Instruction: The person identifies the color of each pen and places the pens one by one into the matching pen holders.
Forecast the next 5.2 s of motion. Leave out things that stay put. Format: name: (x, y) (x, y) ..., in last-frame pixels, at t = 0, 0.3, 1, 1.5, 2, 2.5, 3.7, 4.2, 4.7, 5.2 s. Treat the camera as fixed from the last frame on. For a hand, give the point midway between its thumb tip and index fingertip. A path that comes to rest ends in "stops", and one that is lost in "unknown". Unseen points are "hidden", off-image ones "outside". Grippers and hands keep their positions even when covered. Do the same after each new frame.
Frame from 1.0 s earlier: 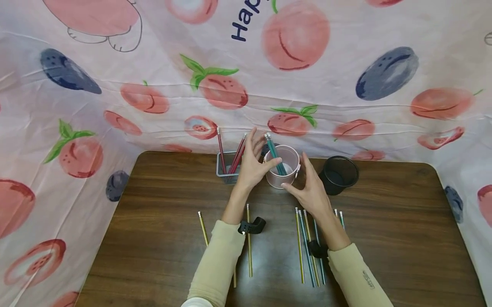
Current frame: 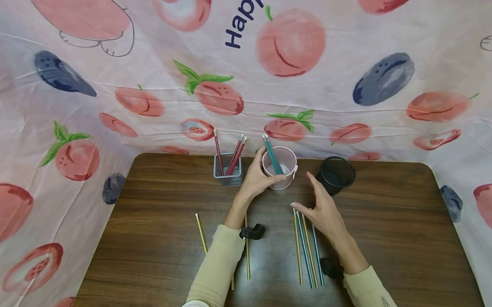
teal pencil: hidden (344, 259) (344, 259) (338, 250) (341, 249) (342, 246) (322, 186) (317, 170) (313, 157) (312, 143)
right hand: (290, 188) (299, 196) (327, 209) (331, 216) (333, 216) (334, 210) (330, 159) (324, 144) (321, 130) (320, 117)

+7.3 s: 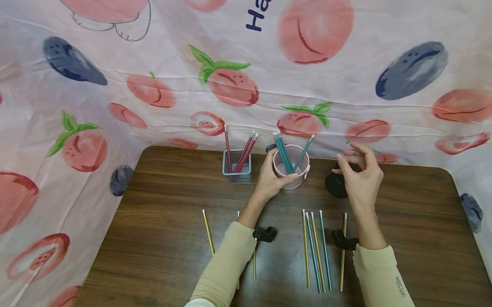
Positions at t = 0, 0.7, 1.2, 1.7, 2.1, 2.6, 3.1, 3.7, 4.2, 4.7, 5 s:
teal pencil: (325, 251) (325, 251) (325, 251) (325, 251) (325, 251) (325, 251) (322, 255) (324, 253) (329, 221) (330, 199) (327, 182)
right hand: (334, 150) (333, 170) (329, 192) (326, 199) (319, 212) (314, 216) (314, 220) (314, 219) (326, 189) (333, 169) (332, 152)

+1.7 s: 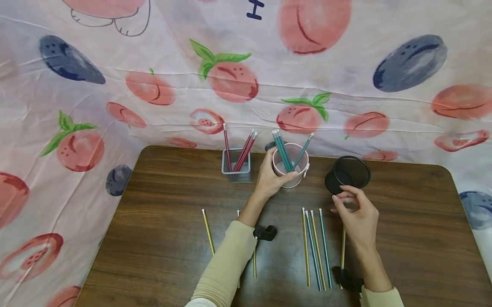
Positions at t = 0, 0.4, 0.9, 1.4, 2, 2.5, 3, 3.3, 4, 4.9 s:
teal pencil: (325, 248) (325, 248) (325, 248) (324, 251) (326, 249) (331, 215) (331, 193) (327, 177) (322, 155) (320, 135)
right hand: (328, 192) (321, 206) (316, 211) (316, 215) (316, 214) (327, 183) (333, 162) (332, 146) (328, 127) (327, 107)

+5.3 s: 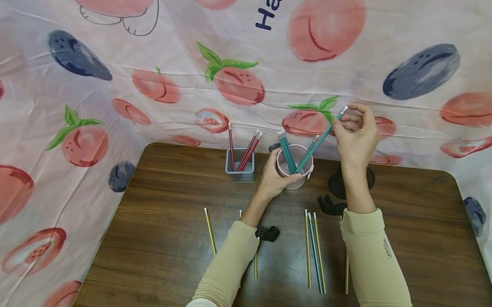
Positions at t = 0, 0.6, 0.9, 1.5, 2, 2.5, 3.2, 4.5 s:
teal pencil: (321, 140) (302, 152) stops
right hand: (332, 113) (323, 121) (327, 127) (324, 148) (320, 168) (318, 175) (311, 193) (303, 212)

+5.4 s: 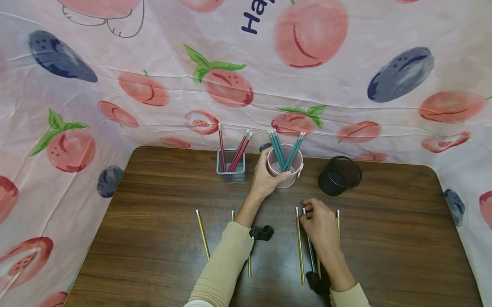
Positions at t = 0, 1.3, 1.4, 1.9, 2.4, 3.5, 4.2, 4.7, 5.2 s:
teal pencil: (310, 247) (311, 200) (312, 195) (313, 170) (307, 153) (303, 136) (292, 153) stops
right hand: (297, 209) (309, 163) (309, 159) (315, 134) (312, 117) (315, 104) (314, 110) (319, 118) (327, 130)

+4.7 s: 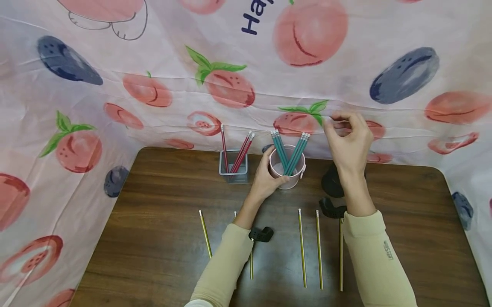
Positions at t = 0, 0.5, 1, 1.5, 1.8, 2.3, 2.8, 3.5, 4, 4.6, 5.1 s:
yellow pencil: (208, 246) (208, 246) (208, 246) (208, 246) (208, 246) (208, 246) (208, 246) (208, 245) (207, 244) (210, 242) (218, 234)
left hand: (275, 158) (272, 159) (263, 172) (261, 181) (251, 193) (240, 201) (211, 205) (194, 215) (194, 216) (197, 212) (203, 202)
right hand: (320, 117) (328, 129) (340, 142) (341, 150) (337, 160) (334, 167) stops

